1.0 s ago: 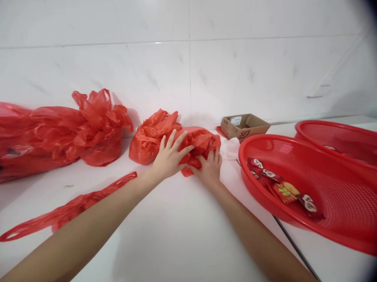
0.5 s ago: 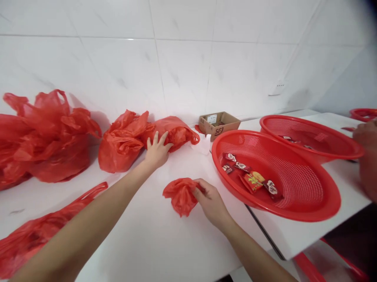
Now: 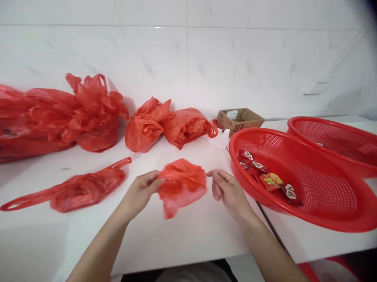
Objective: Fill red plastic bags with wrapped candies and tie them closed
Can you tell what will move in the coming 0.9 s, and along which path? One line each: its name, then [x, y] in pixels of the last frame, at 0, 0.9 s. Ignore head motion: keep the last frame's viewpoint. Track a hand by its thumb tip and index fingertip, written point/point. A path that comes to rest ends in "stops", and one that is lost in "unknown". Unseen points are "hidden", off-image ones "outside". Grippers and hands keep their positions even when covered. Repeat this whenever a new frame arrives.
red plastic bag: [181, 185] [168, 197]
left hand: [165, 178]/[164, 185] [118, 184]/[110, 201]
right hand: [215, 170]/[212, 178] [206, 181]/[206, 181]

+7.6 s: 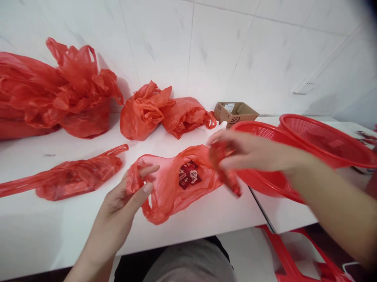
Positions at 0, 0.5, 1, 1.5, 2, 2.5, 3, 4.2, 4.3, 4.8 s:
red plastic bag: hidden [159, 178] [146, 191] [175, 152] [160, 211] [165, 184] [161, 181] [175, 163] [175, 161] [176, 158]

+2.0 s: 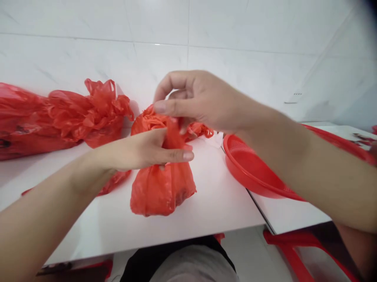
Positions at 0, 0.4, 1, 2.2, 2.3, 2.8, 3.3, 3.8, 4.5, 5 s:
red plastic bag: hidden hidden [157, 175] [174, 166] [174, 164] [177, 160] [177, 159] [177, 158] [179, 163] [97, 205]
left hand: [189, 151]/[187, 146] [170, 130]/[168, 151] [161, 162]/[170, 160] [166, 154]/[166, 160] [164, 154]/[164, 159] [166, 153]/[166, 156] [164, 154]/[163, 155] [157, 158]/[158, 159] [181, 162]/[179, 158] [94, 194]/[100, 194]
right hand: [159, 106]/[162, 109] [179, 137]/[181, 133] [170, 146]/[162, 146] [187, 149]/[187, 152] [189, 148]/[189, 151] [190, 148]/[192, 150] [195, 148]/[196, 149] [202, 147]/[202, 149] [204, 144]/[205, 144] [202, 147]/[203, 147]

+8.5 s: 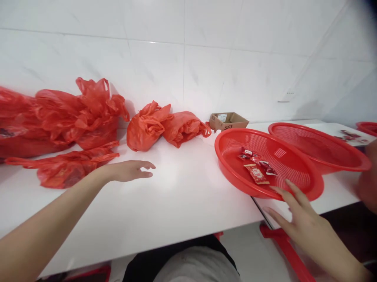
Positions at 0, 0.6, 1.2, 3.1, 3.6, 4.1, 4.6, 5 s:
red plastic bag: hidden hidden hidden [178, 120] [168, 112] [137, 156] [147, 162] [138, 173]
red plastic colander basket: [268, 164] [256, 161] stops
left hand: [153, 174]/[154, 168] [164, 168]/[163, 163] [148, 149]/[140, 139] unknown
right hand: [270, 206]/[272, 188] [194, 211]/[189, 198] [179, 147]/[177, 146] [181, 120]/[183, 130] [217, 100]/[206, 109] [178, 116]/[178, 123] [142, 156]/[143, 151] [172, 167]/[173, 167]

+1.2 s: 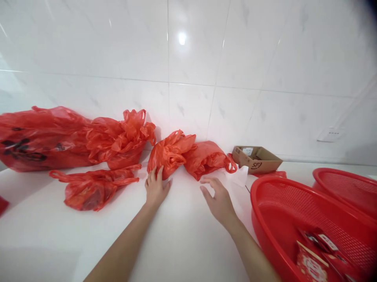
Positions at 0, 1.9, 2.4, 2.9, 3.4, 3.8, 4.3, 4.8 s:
red plastic bag: hidden [209, 158] [210, 160] [162, 195] [170, 205] [156, 211] [156, 232] [156, 238]
right hand: [204, 186]/[201, 182] [213, 159]/[214, 170] [272, 154]/[256, 163] [209, 153]/[206, 159] [168, 198]/[168, 188] [192, 207]/[192, 205] [185, 209]/[183, 211] [205, 252]/[188, 238]

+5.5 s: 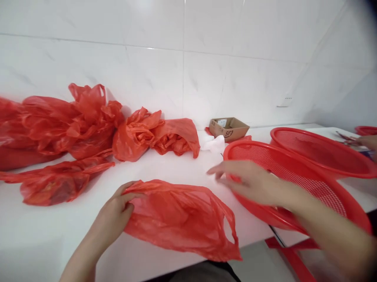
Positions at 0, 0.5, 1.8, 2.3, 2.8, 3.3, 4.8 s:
red plastic bag: [180, 219] [178, 238] [184, 218] [180, 219] [179, 219] [179, 218] [188, 215]
small dark red candy: hidden [254, 169] [163, 212] stops
red candy with white label: hidden hidden [185, 193] [185, 191] [183, 191] [184, 191] [182, 213]
left hand: [130, 206]/[147, 196] [144, 211]/[154, 202] [156, 212]/[154, 190] [155, 211]/[152, 192] [156, 211]/[154, 191] [156, 211]/[155, 192] [157, 222]/[154, 194]
right hand: [220, 177]/[207, 174] [254, 175]/[251, 174] [190, 201]/[186, 181] [182, 194]/[191, 181] [190, 183]/[183, 180] [182, 195]/[185, 185] unknown

